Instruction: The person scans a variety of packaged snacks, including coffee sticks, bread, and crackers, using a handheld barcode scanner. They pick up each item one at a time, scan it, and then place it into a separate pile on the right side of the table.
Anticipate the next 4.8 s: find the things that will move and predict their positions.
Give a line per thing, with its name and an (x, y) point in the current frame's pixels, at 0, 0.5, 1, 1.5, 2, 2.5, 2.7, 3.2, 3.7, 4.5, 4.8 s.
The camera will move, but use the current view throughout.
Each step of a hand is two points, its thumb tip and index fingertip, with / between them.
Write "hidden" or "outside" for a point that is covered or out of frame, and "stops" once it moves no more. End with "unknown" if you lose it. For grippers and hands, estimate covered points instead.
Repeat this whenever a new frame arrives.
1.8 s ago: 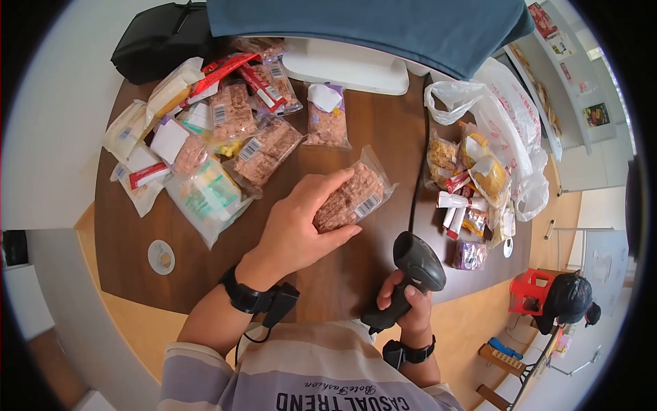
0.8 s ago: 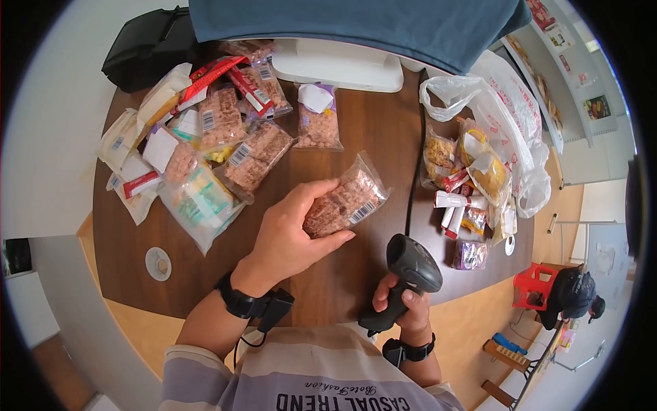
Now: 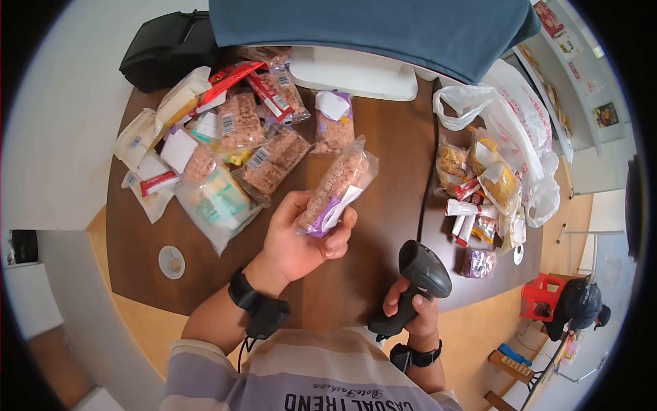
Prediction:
black handheld barcode scanner: (420, 279) (419, 278) (419, 279) (418, 281) (399, 309) (401, 311) (390, 307) (393, 306) (397, 300) (398, 285) (367, 294)
clear and purple cereal snack pack: (338, 190) (333, 193) (364, 214) (367, 209) (437, 183) (527, 197) (519, 206) stops
clear and purple cereal snack pack: (334, 121) (334, 121) (334, 121) (334, 121) (334, 121) (334, 121) (334, 121) (338, 120) (348, 127) (314, 213) (306, 220)
left hand: (307, 189)/(348, 196) (293, 185)/(342, 212) (345, 220)/(354, 188) (371, 241)/(361, 190) (454, 212)/(465, 169) (544, 219)/(547, 197) (529, 220)/(534, 199) (405, 132)/(408, 99) (363, 151)/(369, 99) (320, 250)/(324, 198) (311, 254)/(309, 205)
right hand: (416, 300)/(403, 283) (417, 299)/(402, 284) (418, 298)/(403, 285) (413, 303)/(400, 283) (396, 334)/(389, 328) (401, 336)/(391, 331) (391, 335)/(378, 321) (394, 334)/(382, 319) (397, 327)/(385, 312) (392, 311)/(381, 286) (366, 323)/(362, 301)

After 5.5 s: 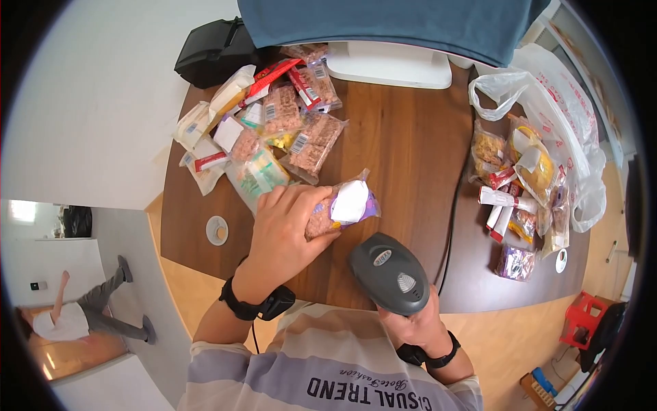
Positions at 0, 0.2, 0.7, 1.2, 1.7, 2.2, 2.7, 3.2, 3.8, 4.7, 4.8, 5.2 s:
black handheld barcode scanner: (390, 275) (393, 278) (405, 280) (400, 278) (398, 279) (397, 278) (396, 281) (396, 280) (398, 285) (405, 277) stops
clear and purple cereal snack pack: (342, 208) (341, 208) (346, 205) (351, 196) (352, 193) (352, 191) (348, 178) (517, 128) (509, 119) (497, 117) stops
left hand: (330, 234)/(328, 192) (331, 236)/(328, 194) (338, 232)/(334, 189) (350, 227)/(343, 178) (353, 222)/(344, 173) (352, 220)/(341, 172) (354, 212)/(352, 160) (527, 155)/(534, 115) (516, 139)/(505, 114) (328, 62)/(322, 44) (327, 66)/(321, 45) (321, 73)/(324, 60)
right hand: (379, 308)/(382, 285) (381, 309)/(383, 287) (395, 308)/(391, 275) (392, 311)/(386, 283) (392, 310)/(386, 286) (392, 309)/(385, 291) (394, 312)/(385, 293) (394, 312)/(386, 305) (391, 315)/(383, 305) (397, 301)/(387, 282) stops

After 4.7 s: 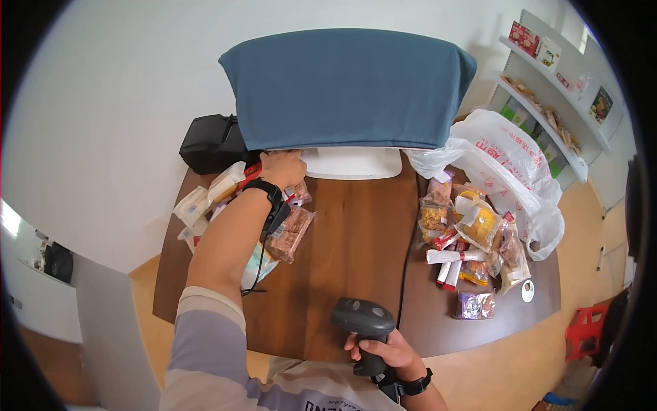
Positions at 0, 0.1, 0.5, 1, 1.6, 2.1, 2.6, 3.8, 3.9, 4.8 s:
black handheld barcode scanner: (365, 326) (367, 324) (366, 324) (366, 324) (373, 318) (377, 320) (379, 321) (407, 319) stops
clear and purple cereal snack pack: hidden hidden hidden (323, 211) (327, 267) (331, 273) (333, 272) (450, 190) stops
red snack packet: (251, 172) (251, 172) (251, 172) (251, 172) (251, 172) (251, 172) (251, 172) (251, 172) (254, 172) (285, 172)
left hand: (302, 163)/(298, 146) (301, 166)/(297, 147) (296, 172)/(299, 162) (312, 234)/(315, 218) (316, 269)/(316, 251) (319, 283)/(324, 262) (321, 286)/(326, 262) (294, 185)/(297, 167) (273, 182)/(278, 164) (261, 181)/(267, 178)
right hand: (361, 345)/(351, 331) (362, 343)/(352, 330) (362, 343)/(351, 328) (362, 343)/(353, 326) (366, 335)/(360, 325) (368, 333)/(363, 324) (370, 335)/(366, 323) (411, 336)/(397, 328) stops

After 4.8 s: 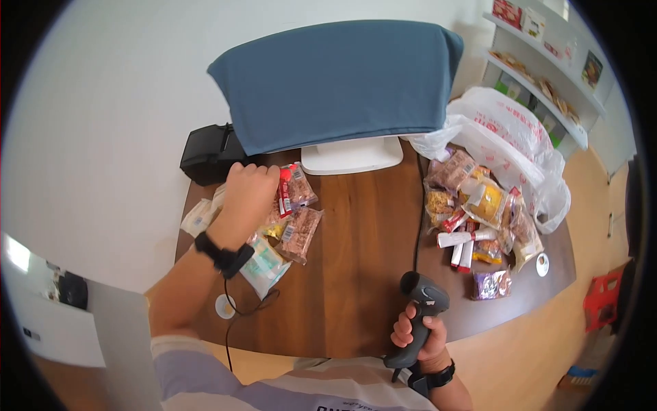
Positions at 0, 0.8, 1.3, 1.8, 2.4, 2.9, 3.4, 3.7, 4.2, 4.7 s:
black handheld barcode scanner: (422, 304) (422, 300) (397, 303) (392, 306) (362, 327) (358, 326) (383, 304) (415, 297) (416, 307) (412, 303)
red snack packet: (286, 173) (357, 257) (352, 260) (325, 266) (304, 287) (310, 286) (324, 283) (361, 258) (465, 178) (461, 173)
left hand: (263, 185)/(269, 181) (341, 239)/(352, 236) (349, 258)/(342, 237) (316, 246)/(332, 240) (316, 257)/(322, 268) (314, 259)/(323, 272) (320, 246)/(332, 260) (342, 240)/(349, 234) (453, 162)/(460, 156) (416, 214)/(421, 199)
right hand: (431, 317)/(415, 311) (428, 315)/(413, 310) (387, 321)/(384, 310) (378, 332)/(378, 309) (353, 356)/(356, 330) (349, 355)/(353, 323) (375, 325)/(370, 315) (414, 312)/(402, 308) (419, 325)/(404, 320) (416, 320)/(402, 315)

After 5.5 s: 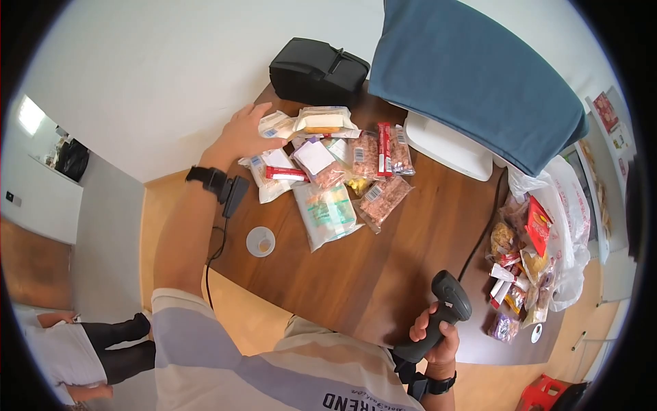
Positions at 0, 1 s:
pale wrapped bread pack: (277, 125) (414, 240)
left hand: (274, 139)/(263, 102) (416, 260)/(419, 217)
right hand: (444, 323)/(434, 309) (431, 318)/(443, 299)

